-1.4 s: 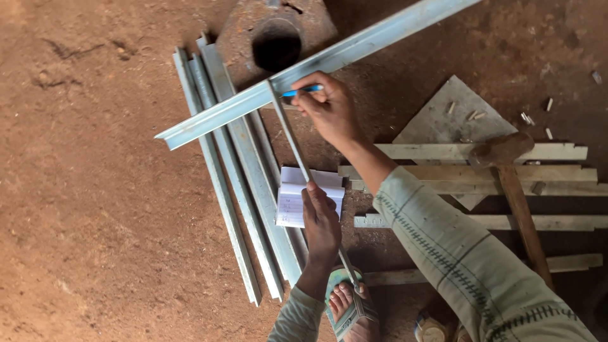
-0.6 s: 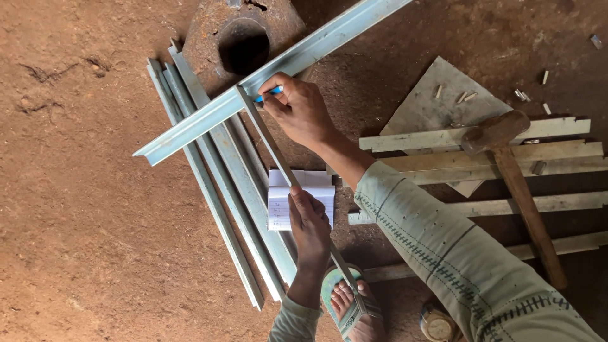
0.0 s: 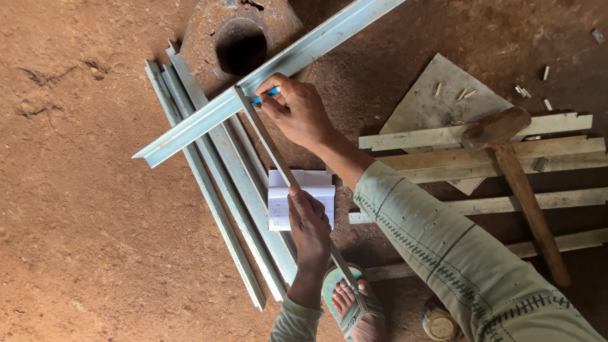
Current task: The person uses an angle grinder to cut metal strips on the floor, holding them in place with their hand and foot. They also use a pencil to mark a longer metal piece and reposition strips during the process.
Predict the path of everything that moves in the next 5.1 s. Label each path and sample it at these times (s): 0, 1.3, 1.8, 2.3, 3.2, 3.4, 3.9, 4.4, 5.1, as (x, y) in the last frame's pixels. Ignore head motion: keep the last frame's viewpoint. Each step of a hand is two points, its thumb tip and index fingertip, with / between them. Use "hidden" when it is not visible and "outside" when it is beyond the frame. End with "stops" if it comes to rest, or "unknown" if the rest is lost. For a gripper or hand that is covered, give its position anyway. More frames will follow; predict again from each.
blue marking pen: (267, 95) (379, 165) hidden hidden (447, 205) stops
short notched metal strip: (297, 190) (306, 202) (252, 212) (182, 225) (428, 152) (431, 152) (428, 162) stops
left hand: (291, 194)/(314, 208) (301, 192)/(317, 199) (282, 204)/(275, 199) (199, 299)/(183, 276) (430, 161)/(424, 147) (433, 163)/(426, 146) (566, 220)/(542, 196) outside outside
right hand: (263, 96)/(261, 95) (345, 170)/(345, 167) unknown

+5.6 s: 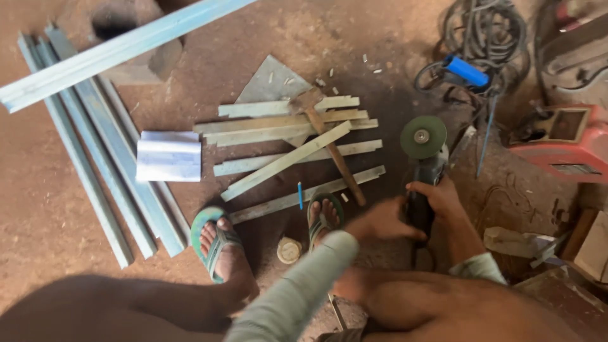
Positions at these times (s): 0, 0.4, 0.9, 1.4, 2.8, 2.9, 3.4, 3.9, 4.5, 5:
short notched metal strip: (287, 161) (293, 153) (293, 151) (297, 152) stops
angle grinder with green disc: (425, 176) (412, 139) (401, 140) (396, 140) (397, 135) stops
left hand: (419, 223)/(406, 195) (297, 158)/(295, 150) (295, 156)/(295, 148) (301, 154)/(299, 146) (305, 153)/(303, 152) (305, 152)/(303, 152) (305, 152)/(304, 154) (308, 153)/(306, 153) (315, 151)/(309, 150) (315, 152)/(309, 149)
right hand: (411, 184)/(420, 170) (408, 162)/(421, 131) (399, 159)/(415, 131) (395, 159)/(413, 133) (398, 156)/(417, 128) (398, 155)/(417, 127) (398, 154)/(417, 127) (399, 155)/(415, 127) (402, 148)/(418, 116) (400, 150)/(417, 118)

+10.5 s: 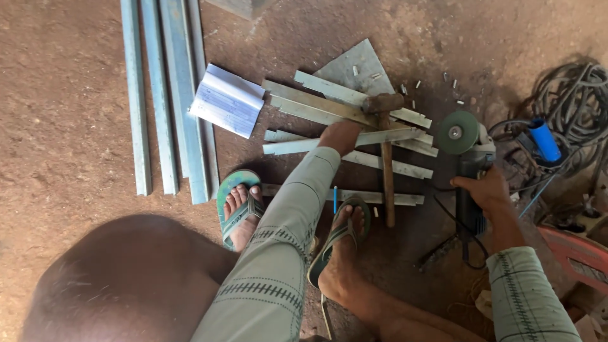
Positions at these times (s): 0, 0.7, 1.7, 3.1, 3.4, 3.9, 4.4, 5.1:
short notched metal strip: (344, 141) (343, 150) (353, 117) stops
angle grinder with green disc: (471, 166) (475, 175) (466, 181) (445, 174) stops
left hand: (351, 138)/(355, 135) (354, 149)/(358, 143) (365, 128)/(365, 130) (361, 123)/(361, 122) stops
right hand: (452, 181)/(473, 167) (455, 189)/(478, 175) (466, 203)/(481, 168) (445, 200)/(461, 170) (445, 199)/(460, 165) (445, 199)/(458, 170) stops

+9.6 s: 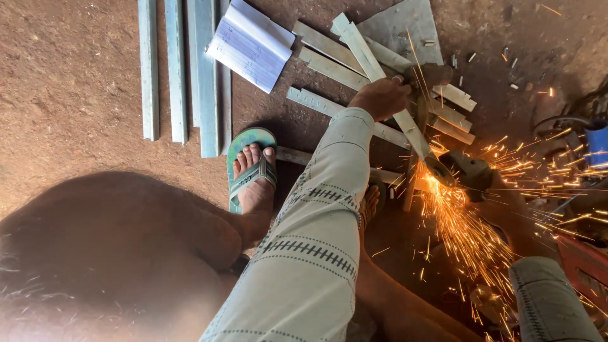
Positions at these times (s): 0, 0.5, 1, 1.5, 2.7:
short notched metal strip: (385, 89) (384, 90) (385, 89) (383, 89) (362, 83)
angle grinder with green disc: (470, 177) (470, 177) (470, 180) (469, 180) (540, 231)
left hand: (395, 102)/(400, 101) (395, 104)/(397, 104) (396, 102)/(397, 102) (395, 103)/(395, 103) (393, 79)/(386, 78)
right hand: (466, 208)/(489, 172) (464, 208)/(489, 172) (463, 208)/(491, 171) (464, 208)/(494, 171) (513, 238)/(549, 223)

